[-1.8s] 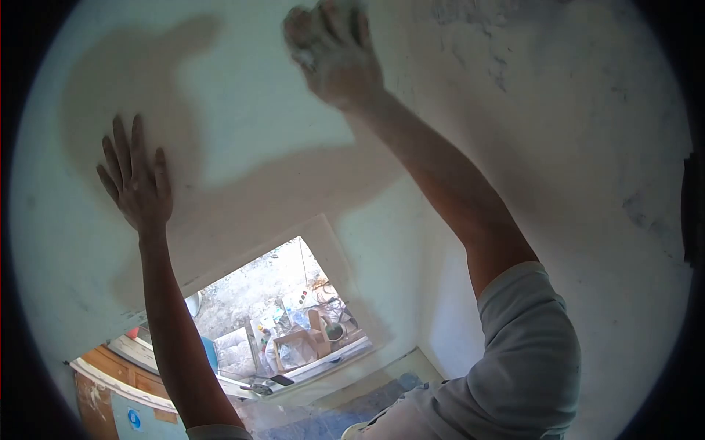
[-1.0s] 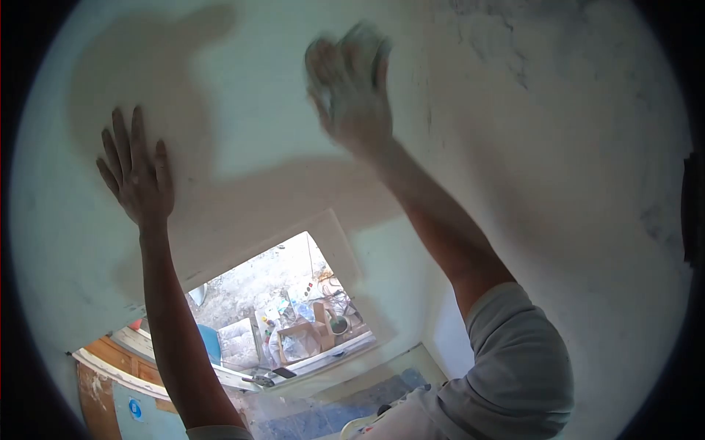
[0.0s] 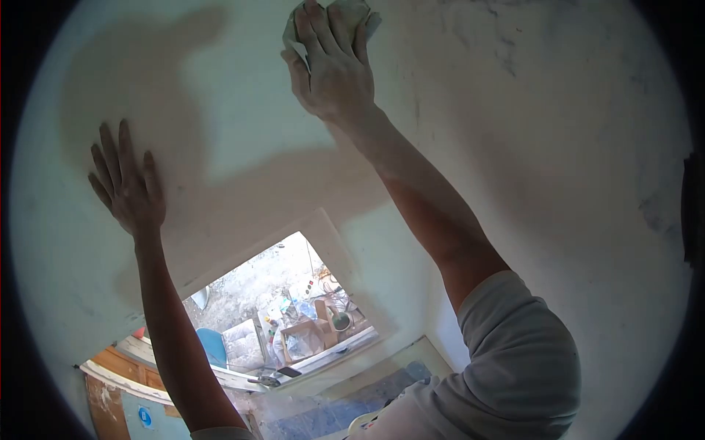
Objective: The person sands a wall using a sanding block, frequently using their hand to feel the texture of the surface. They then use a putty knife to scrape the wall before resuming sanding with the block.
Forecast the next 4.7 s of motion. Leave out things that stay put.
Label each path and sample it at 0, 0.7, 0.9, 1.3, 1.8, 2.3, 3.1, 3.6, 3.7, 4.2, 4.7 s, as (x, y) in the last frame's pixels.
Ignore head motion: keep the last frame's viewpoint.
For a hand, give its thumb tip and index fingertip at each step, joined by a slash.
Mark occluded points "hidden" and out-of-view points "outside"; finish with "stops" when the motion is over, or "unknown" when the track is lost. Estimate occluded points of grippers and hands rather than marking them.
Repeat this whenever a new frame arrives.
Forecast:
dusty sanding block with sandpaper: (329, 29) (353, 82) (324, 1) (347, 70) (318, 64) (282, 16) (330, 15) (363, 30) (353, 2) (371, 40) (371, 44)
right hand: (290, 59)/(304, 18) (308, 107)/(321, 62) (291, 30)/outside (312, 107)/(307, 63) (286, 109)/(275, 64) (252, 76)/(234, 37) (305, 60)/(284, 29) (343, 59)/(325, 30) (336, 33)/(316, 6) (347, 64)/(332, 33) (341, 60)/(336, 25)

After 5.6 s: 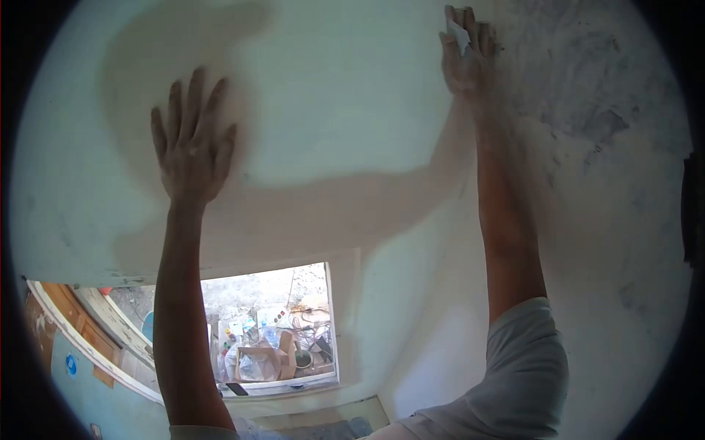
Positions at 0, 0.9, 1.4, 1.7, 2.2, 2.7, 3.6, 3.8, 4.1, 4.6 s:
dusty sanding block with sandpaper: (468, 33) (459, 132) (463, 112) (469, 30) (474, 71) (467, 19) outside (462, 40) outside (463, 58)
left hand: (227, 122)/(223, 81) (226, 123)/(221, 81) (225, 122)/(220, 81) (229, 122)/(221, 82) (227, 123)/(220, 81) (229, 125)/(220, 83) (230, 127)/(220, 84) (228, 128)/(221, 85) (228, 128)/(219, 85) (234, 137)/(224, 93)
right hand: (441, 43)/(447, 15) (434, 135)/(445, 105) (432, 124)/(444, 92) (442, 36)/(453, 10) (441, 95)/(463, 73) (441, 19)/outside outside (434, 33)/(449, 11) outside (439, 57)/(449, 28)

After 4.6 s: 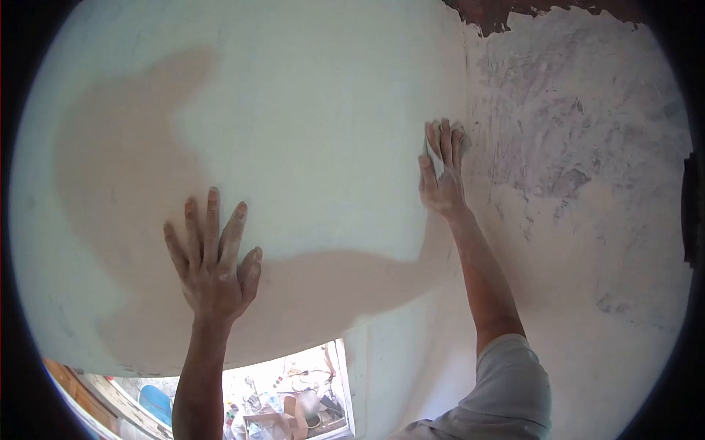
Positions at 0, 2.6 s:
dusty sanding block with sandpaper: (445, 145) outside
right hand: (424, 146)/(431, 116) outside

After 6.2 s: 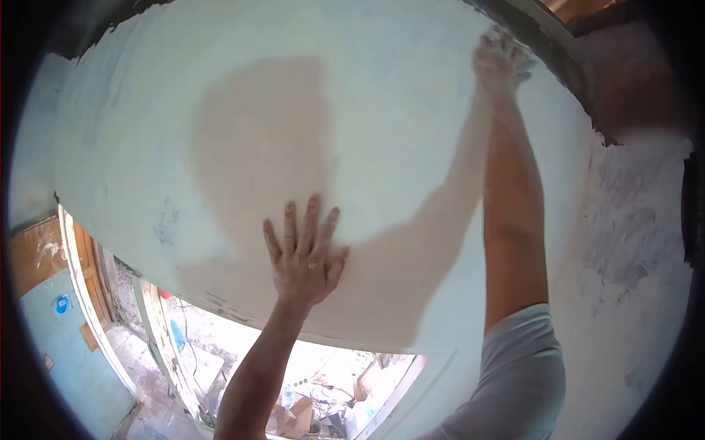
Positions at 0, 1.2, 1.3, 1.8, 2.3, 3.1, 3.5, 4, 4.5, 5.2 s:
dusty sanding block with sandpaper: (506, 51) (254, 88) (207, 125) (396, 46) (277, 86) (291, 70) (265, 91) (246, 103) (333, 72) (330, 142)
left hand: (342, 247)/(330, 210) (303, 227)/(294, 190) (300, 230)/(291, 194) (304, 228)/(294, 191) (301, 230)/(291, 192) (301, 230)/(291, 192) (302, 229)/(291, 193) (301, 230)/(289, 193) (297, 228)/(268, 188) (298, 230)/(261, 188)
right hand: (484, 34)/(500, 26) (224, 118)/(235, 81) (193, 166)/(185, 140) (354, 51)/(366, 26) (269, 109)/(268, 76) (258, 105)/(268, 66) (258, 105)/(263, 69) (235, 135)/(226, 116) (326, 101)/(311, 71) (335, 172)/(324, 135)

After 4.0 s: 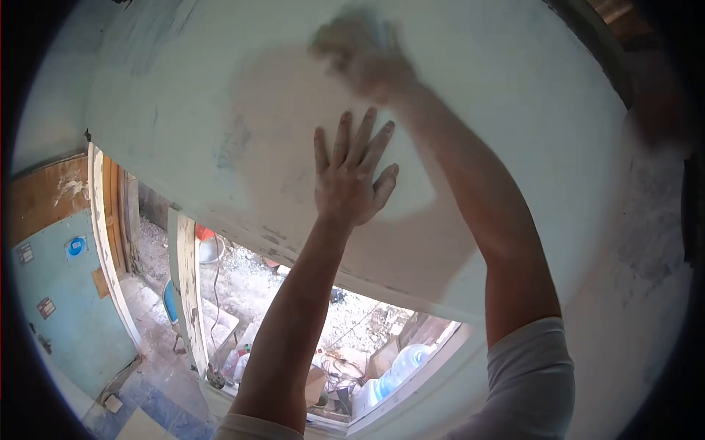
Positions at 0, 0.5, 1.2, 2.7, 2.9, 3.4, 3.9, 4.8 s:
dusty sanding block with sandpaper: (350, 36) (442, 26) (430, 87) (412, 95) (543, 69) (534, 66) (496, 63) (505, 61)
left hand: (389, 167)/(386, 126) (387, 163)/(367, 116) (390, 165)/(358, 116) unknown
right hand: (334, 63)/(324, 45) (432, 50)/(421, 21) (430, 116)/(426, 79) (405, 129)/(404, 89) (490, 64)/(510, 39) (480, 71)/(497, 40) (440, 88)/(452, 48) (447, 80)/(459, 45)

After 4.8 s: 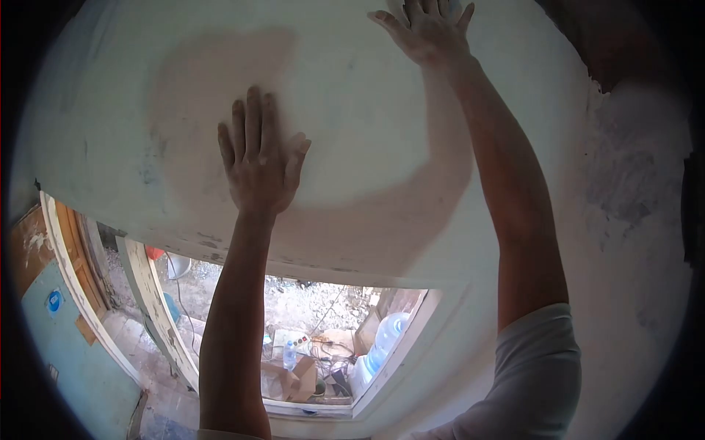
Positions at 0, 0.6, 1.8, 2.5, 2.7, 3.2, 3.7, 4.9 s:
dusty sanding block with sandpaper: (425, 9) (549, 71) outside (569, 67) (530, 5) outside (525, 28) (537, 123)
left hand: (302, 136)/(268, 94) (304, 139)/(269, 95) (303, 142)/(274, 97) (372, 138)/(366, 100) (373, 138)/(366, 99) (353, 132)/(337, 91) (350, 132)/(328, 86) (278, 117)/(272, 76)
right hand: (360, 39)/(371, 0) (515, 44)/(534, 34) outside (539, 29)/(555, 35) outside outside (498, 25)/(517, 13) (510, 133)/(517, 120)

